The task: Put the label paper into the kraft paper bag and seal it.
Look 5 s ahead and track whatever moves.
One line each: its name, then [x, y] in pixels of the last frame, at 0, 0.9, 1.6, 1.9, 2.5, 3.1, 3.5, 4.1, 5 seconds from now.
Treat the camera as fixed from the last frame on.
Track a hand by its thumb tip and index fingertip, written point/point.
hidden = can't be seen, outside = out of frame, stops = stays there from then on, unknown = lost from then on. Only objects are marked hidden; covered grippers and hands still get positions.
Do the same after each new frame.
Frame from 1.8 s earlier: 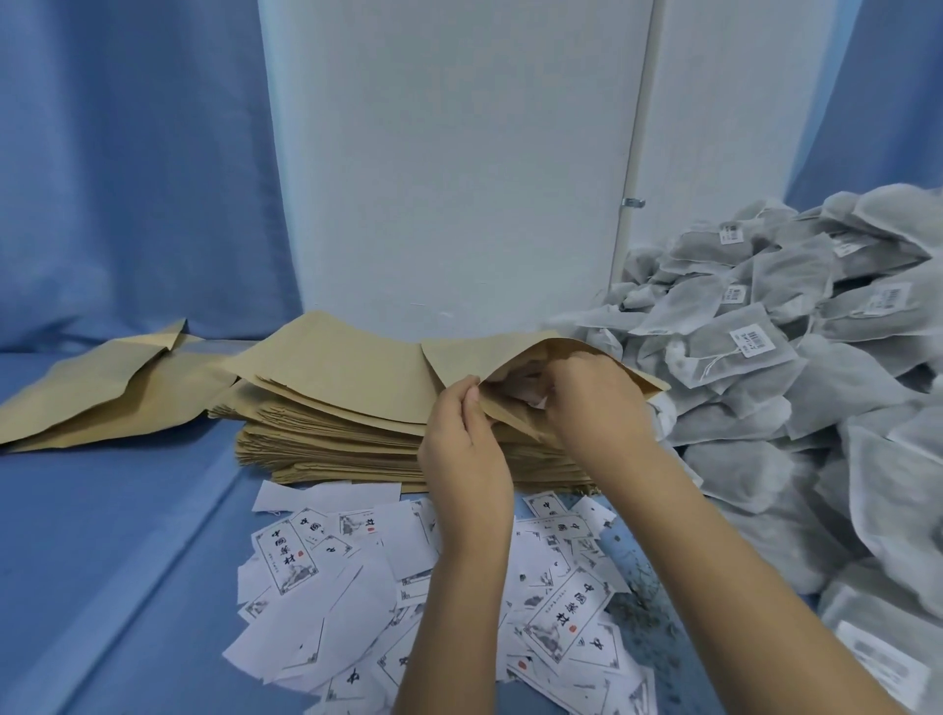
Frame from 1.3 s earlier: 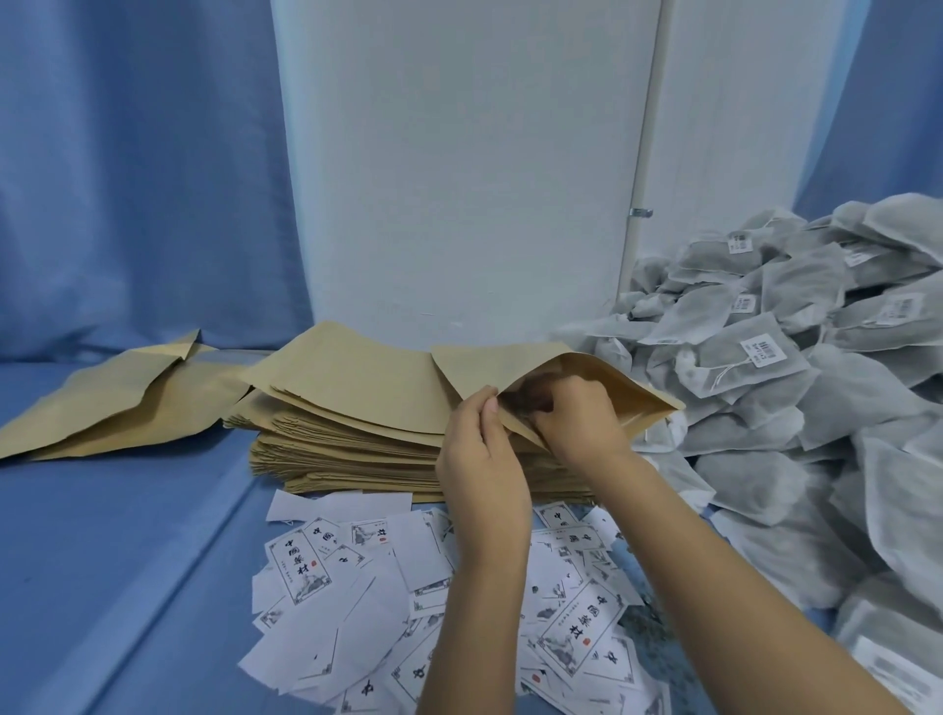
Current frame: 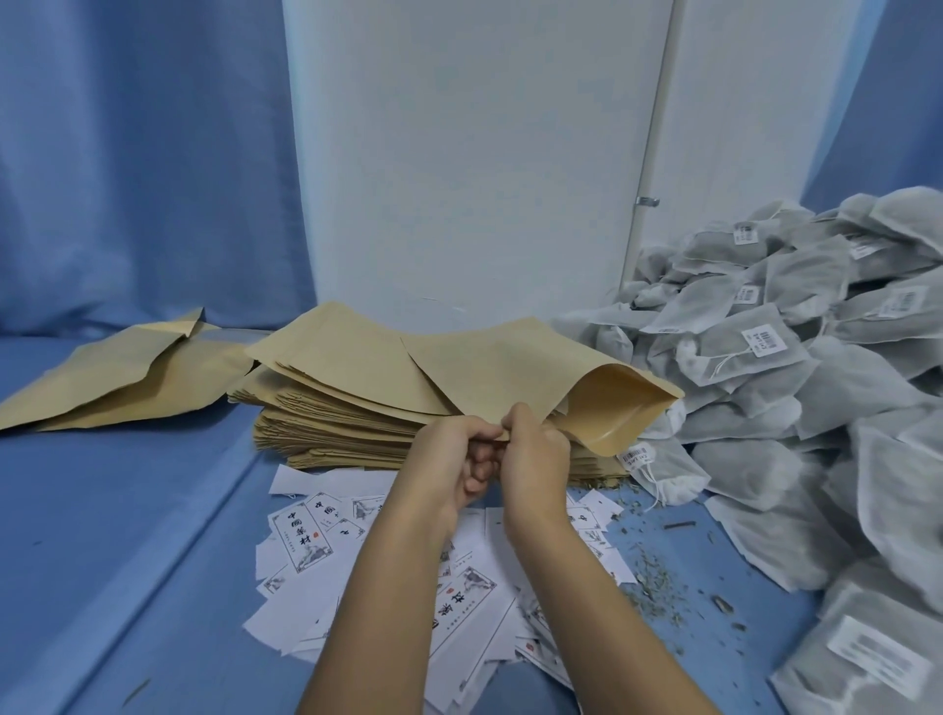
kraft paper bag: [530, 376] [527, 381] [523, 379] [516, 379] [498, 381] [480, 382] [466, 377] [420, 372] [408, 369]
left hand: [499, 435]/[487, 440] [484, 424]/[482, 436] [488, 426]/[487, 437] [475, 427]/[468, 431] [480, 422]/[477, 434] [470, 412]/[462, 427] [457, 410]/[443, 426] [487, 425]/[485, 446] [451, 415]/[452, 437]
right hand: [504, 419]/[506, 443] [506, 417]/[499, 435] [513, 417]/[507, 436] [521, 418]/[515, 436] [513, 427]/[527, 447] [510, 422]/[519, 441] [511, 431]/[526, 446] [499, 430]/[500, 447] [481, 413]/[494, 448]

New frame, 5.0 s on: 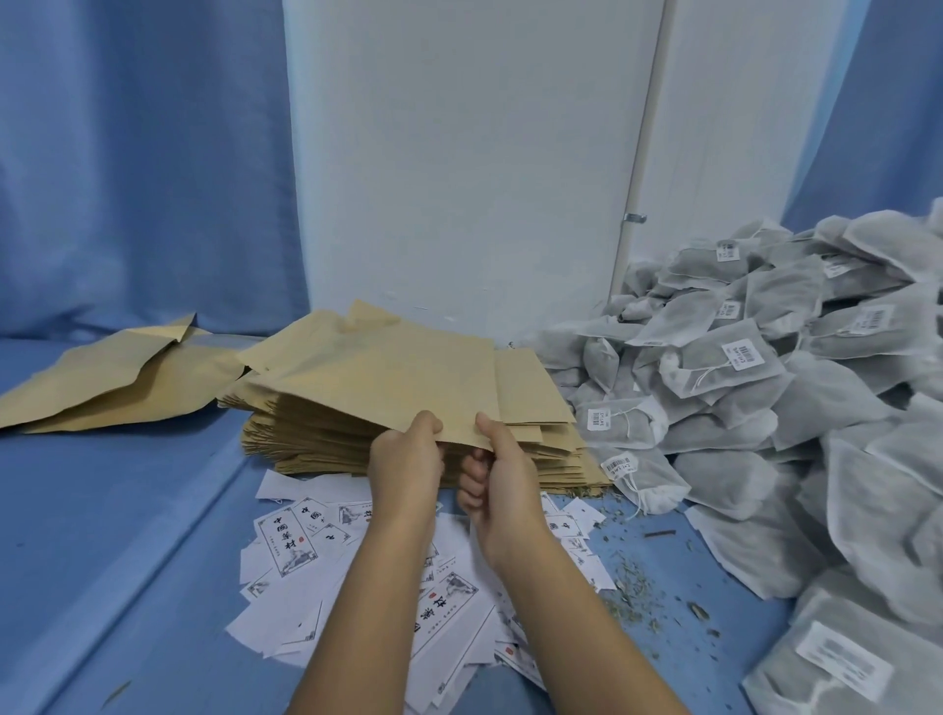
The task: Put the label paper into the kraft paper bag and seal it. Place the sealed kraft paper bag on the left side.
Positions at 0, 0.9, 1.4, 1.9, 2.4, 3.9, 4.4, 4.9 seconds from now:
kraft paper bag: [395, 376] [485, 389] [459, 391] [376, 374] [214, 276] [145, 344] stops
kraft paper bag: [523, 388] [523, 388] [523, 388] [523, 388] [523, 388] [413, 350] [449, 378] [453, 391]
left hand: [437, 423]/[438, 444] [424, 410]/[424, 421] [379, 395]/[390, 404] [389, 422]/[366, 401] [228, 325]/[206, 301] [348, 373]/[374, 351] [463, 429]/[494, 397] [461, 433]/[481, 420]
right hand: [467, 420]/[479, 455] [518, 430]/[526, 451] [495, 427]/[501, 441] [464, 443]/[453, 446] [295, 333]/[284, 331] [484, 448]/[449, 411] [482, 444]/[484, 418] [477, 454]/[488, 432]

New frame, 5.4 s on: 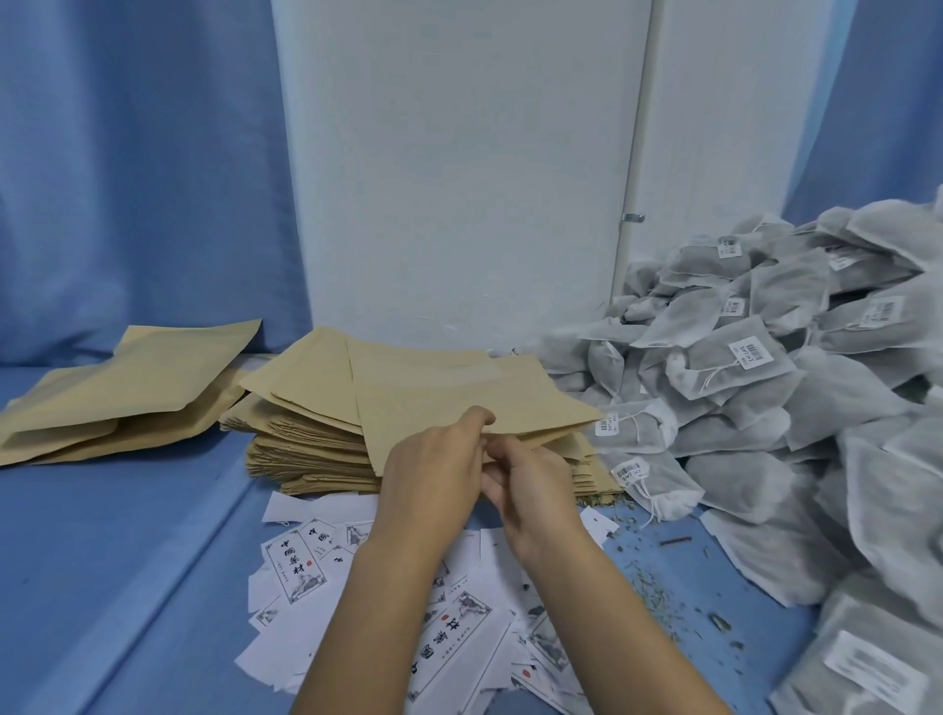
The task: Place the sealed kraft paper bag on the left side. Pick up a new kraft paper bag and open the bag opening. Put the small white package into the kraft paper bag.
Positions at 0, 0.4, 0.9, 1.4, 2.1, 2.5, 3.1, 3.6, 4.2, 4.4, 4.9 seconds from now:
kraft paper bag: [460, 398] [469, 397] [477, 406] [438, 334] [457, 407] [486, 397] [501, 402] [505, 397] [515, 399] [513, 395] [507, 385]
pair of small white packages: [644, 456] [644, 456] [644, 456] [644, 456] [644, 456] [644, 456] [636, 442] [659, 439] [633, 460] [632, 454] [642, 404]
left hand: [475, 424]/[490, 401] [472, 437]/[488, 386] [400, 444]/[411, 387] [429, 413]/[459, 395] [377, 435]/[327, 367] [473, 401]/[462, 353] [450, 380]/[441, 361] [447, 374]/[442, 359] [445, 376]/[444, 367] [439, 373]/[440, 363] [425, 369]/[425, 356]
right hand: [482, 448]/[486, 436] [491, 441]/[485, 426] [559, 436]/[550, 430] [502, 457]/[454, 392] [548, 436]/[557, 372] [523, 395]/[544, 377] [634, 430]/[628, 431] [680, 410]/[693, 399] [648, 463]/[675, 447] [638, 455]/[675, 425] [652, 402]/[644, 380]

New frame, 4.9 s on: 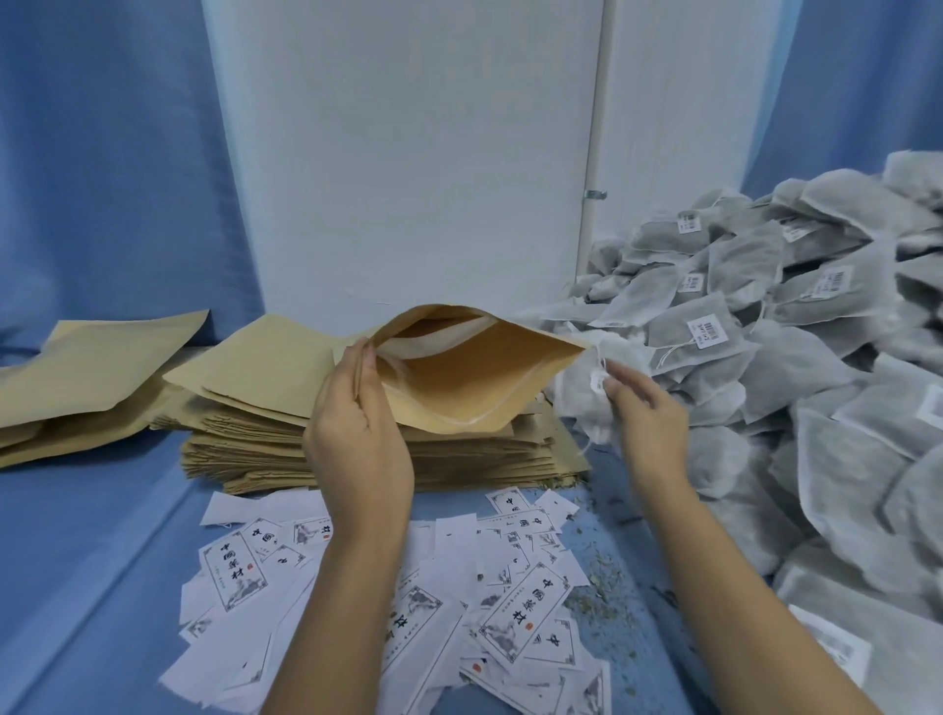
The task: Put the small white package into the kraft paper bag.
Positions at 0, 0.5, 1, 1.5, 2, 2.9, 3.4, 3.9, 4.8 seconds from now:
kraft paper bag: [460, 369] [410, 376] [417, 379] [454, 378] [468, 371] [503, 339] [500, 348] [493, 332] [493, 339]
pair of small white packages: [601, 383] [505, 415] [460, 411] [458, 386] [455, 361] [481, 331] [479, 337] [475, 321] [472, 328]
small white package: [690, 338] [690, 338] [690, 338] [690, 338] [690, 338] [683, 334] [665, 367] [598, 415] [598, 415]
small white package: [642, 296] [642, 296] [642, 296] [642, 296] [642, 296] [642, 296] [642, 296] [619, 322] [603, 362]
left hand: [361, 354]/[365, 340] [381, 378]/[368, 349] [410, 379]/[400, 353] [439, 380]/[427, 360] [422, 345]/[420, 338] [430, 321]/[429, 315] [422, 328]/[424, 322] [415, 316]/[421, 313] [408, 321]/[418, 320]
right hand: [610, 380]/[601, 358] [529, 400]/[499, 394] [464, 405]/[496, 426] [461, 383]/[456, 395] [583, 360]/[562, 367] [655, 362]/[676, 334] [649, 382]/[678, 373] [620, 339]/[621, 347] [617, 372]/[616, 382]

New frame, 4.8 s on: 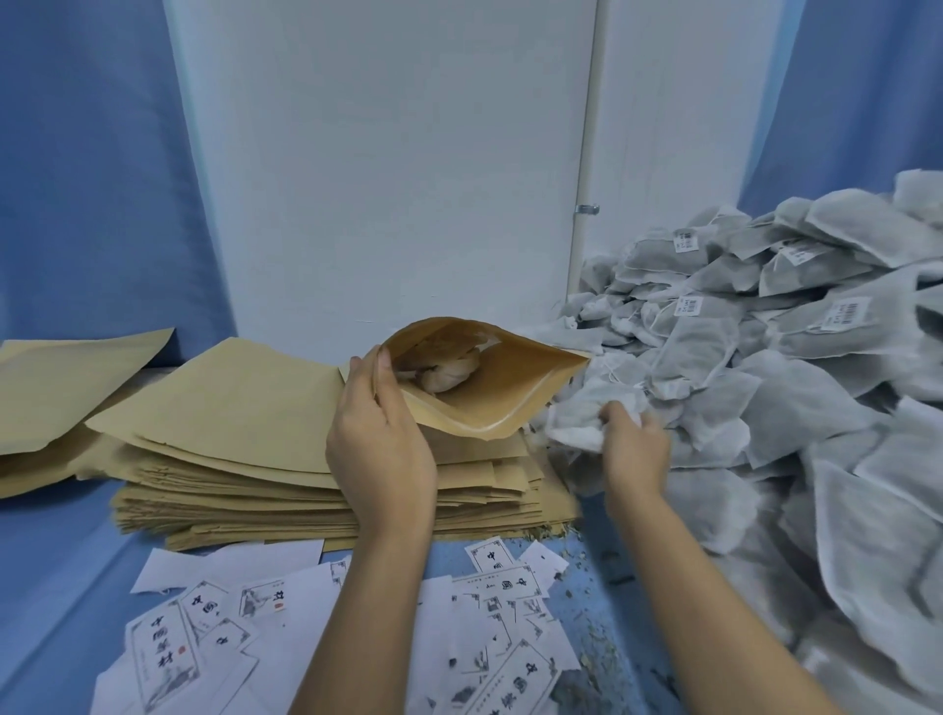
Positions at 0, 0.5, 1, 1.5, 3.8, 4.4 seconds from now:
kraft paper bag: [471, 377] [459, 376] [461, 387] [465, 399] [474, 410] [492, 399]
pair of small white packages: [445, 370] [430, 368] [432, 378] [436, 389] hidden hidden
small white package: [595, 410] [606, 406] [608, 428] [619, 450] hidden [608, 455]
left hand: [372, 360]/[388, 354] [353, 360]/[369, 350] [355, 365]/[371, 358] [360, 377]/[376, 365] [464, 415]/[451, 395] [418, 377]/[429, 368]
right hand: [611, 406]/[609, 418] [573, 430]/[611, 424] [575, 433]/[592, 438] [594, 466]/[597, 471] [484, 390]/[462, 378] [607, 480]/[608, 463]

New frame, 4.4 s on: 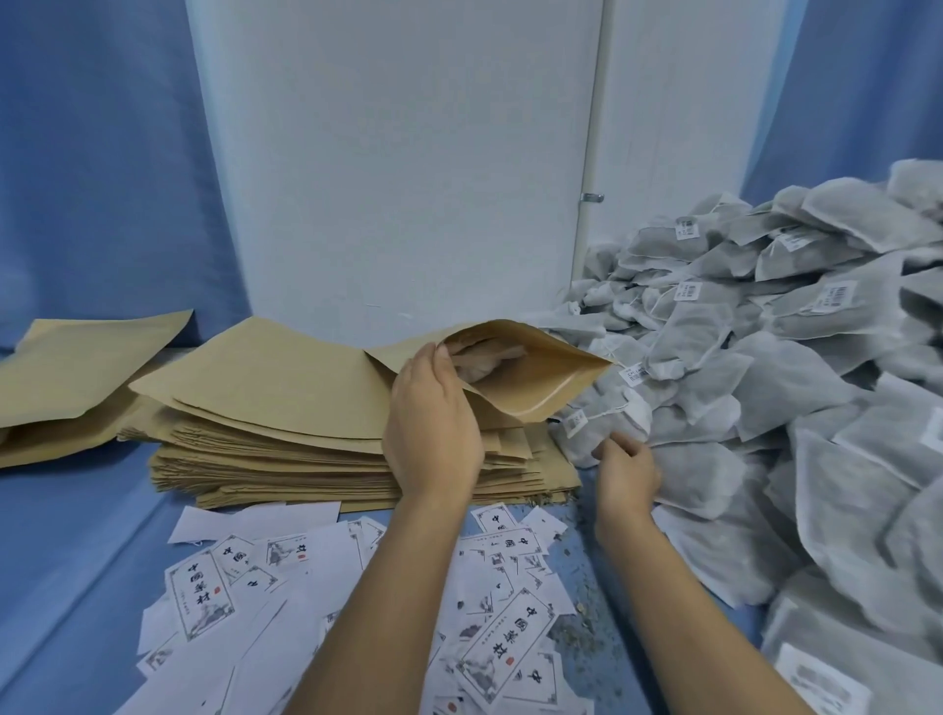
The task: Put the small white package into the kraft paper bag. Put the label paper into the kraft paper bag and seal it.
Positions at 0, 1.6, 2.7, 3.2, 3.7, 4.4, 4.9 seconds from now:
kraft paper bag: [498, 372] [472, 386] [467, 404] [464, 404] [451, 401] [452, 392] [475, 405]
white label paper: hidden hidden [442, 571] [444, 562] [483, 413] [445, 411] [467, 423]
left hand: [430, 349]/[440, 343] [444, 396]/[444, 378] [401, 402]/[401, 389] [387, 402]/[394, 388] [385, 395]/[391, 380] [380, 393]/[389, 379] [411, 399]/[420, 415]
right hand: [605, 452]/[607, 438] [499, 378]/[503, 370] [420, 528]/[424, 516] [448, 537]/[425, 506] [526, 398]/[514, 387] [473, 389]/[472, 404] [431, 390]/[409, 475]

